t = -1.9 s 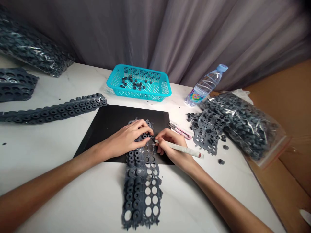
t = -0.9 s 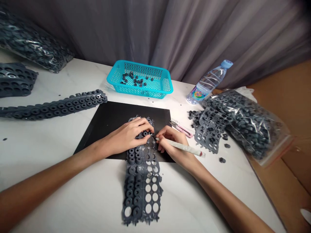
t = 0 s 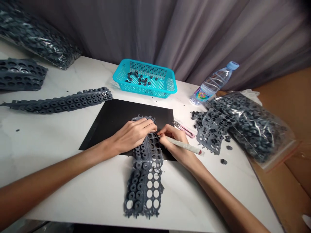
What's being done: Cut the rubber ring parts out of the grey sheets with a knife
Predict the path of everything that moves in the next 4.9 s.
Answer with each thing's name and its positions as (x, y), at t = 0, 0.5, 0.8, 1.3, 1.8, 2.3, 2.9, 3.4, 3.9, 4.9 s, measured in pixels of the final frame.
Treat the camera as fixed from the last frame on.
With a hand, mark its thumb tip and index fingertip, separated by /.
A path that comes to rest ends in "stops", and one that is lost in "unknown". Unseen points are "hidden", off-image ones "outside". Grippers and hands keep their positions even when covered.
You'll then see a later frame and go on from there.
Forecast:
left hand: (149, 129)/(154, 131) (152, 134)/(157, 132) (152, 134)/(156, 131) (153, 134)/(156, 131) (152, 134)/(155, 133) (151, 130)/(154, 133) (153, 134)/(156, 132) stops
right hand: (161, 137)/(159, 138) (162, 137)/(161, 134) (161, 137)/(161, 135) (161, 136)/(160, 135) (161, 137)/(160, 136) (160, 135)/(159, 137) (160, 134)/(160, 132) (161, 134)/(160, 134) stops

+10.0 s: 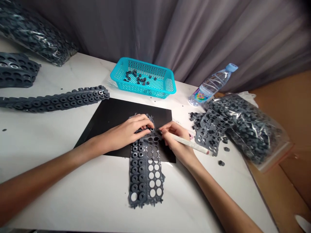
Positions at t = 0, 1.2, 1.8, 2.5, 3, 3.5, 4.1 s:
white craft knife: (186, 142) (181, 139) (181, 140) (180, 143) (191, 139) (173, 141) (170, 139)
right hand: (163, 130)/(161, 131) (158, 133)/(159, 133) (159, 133)/(160, 133) (158, 134)/(159, 136) (170, 121)/(167, 130) (158, 127)/(158, 132) (159, 127)/(159, 131)

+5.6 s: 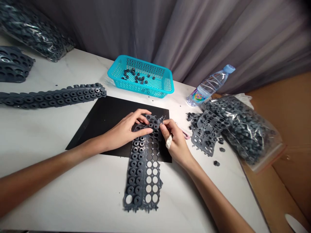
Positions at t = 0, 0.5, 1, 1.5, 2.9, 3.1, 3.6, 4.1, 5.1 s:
white craft knife: (169, 140) (165, 136) (199, 139) (180, 142) (176, 139) (175, 139) (172, 145) (183, 135) (186, 143)
small grey rubber ring: hidden hidden hidden hidden hidden hidden hidden (142, 112) (145, 128)
left hand: (150, 130)/(151, 115) (149, 130)/(152, 127) (149, 133)/(154, 124) (147, 127)/(153, 127) (148, 128)/(153, 127) (149, 128)/(153, 127) (145, 109)/(144, 112) (143, 109)/(147, 110) (147, 126)/(162, 125)
right hand: (161, 125)/(161, 129) (166, 131)/(165, 122) (191, 119)/(169, 126) (158, 130)/(158, 129) (155, 129)/(157, 129) (156, 130)/(156, 130) (155, 133)/(155, 133) (162, 122)/(164, 124) (180, 119)/(170, 122)

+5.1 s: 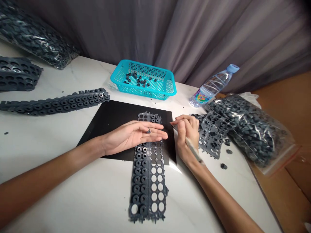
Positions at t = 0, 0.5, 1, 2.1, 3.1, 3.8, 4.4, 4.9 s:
grey rubber ring sheet: (149, 166) (149, 166) (148, 165) (145, 178) stops
white craft knife: (190, 146) (165, 153) (209, 130) (233, 131) (187, 143) stops
small grey rubber ring: (149, 131) (158, 129) hidden hidden hidden hidden hidden hidden
left hand: (150, 130)/(165, 128) (156, 128)/(166, 126) (154, 136)/(158, 123) (153, 136)/(159, 135) (155, 134)/(160, 133) stops
right hand: (183, 121)/(173, 125) (161, 130)/(161, 133) (213, 132)/(212, 133) (229, 111)/(203, 118) (164, 135)/(165, 134) (163, 135)/(163, 135) stops

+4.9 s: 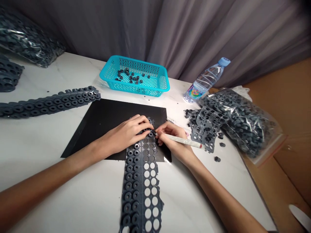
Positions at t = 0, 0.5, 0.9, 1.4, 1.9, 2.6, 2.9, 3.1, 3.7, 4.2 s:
white craft knife: (180, 140) (179, 143) (177, 146) (195, 140) (186, 140) (175, 147) (174, 146) (174, 141) (177, 136) (175, 137)
left hand: (150, 132)/(155, 131) (146, 131)/(150, 132) (151, 125)/(152, 128) (150, 128)/(152, 128) (145, 130)/(152, 127) (145, 129)/(148, 128) stops
right hand: (158, 133)/(158, 134) (157, 134)/(158, 136) (157, 134)/(157, 136) (177, 118)/(168, 129) (162, 127)/(164, 127) (152, 131)/(153, 134) stops

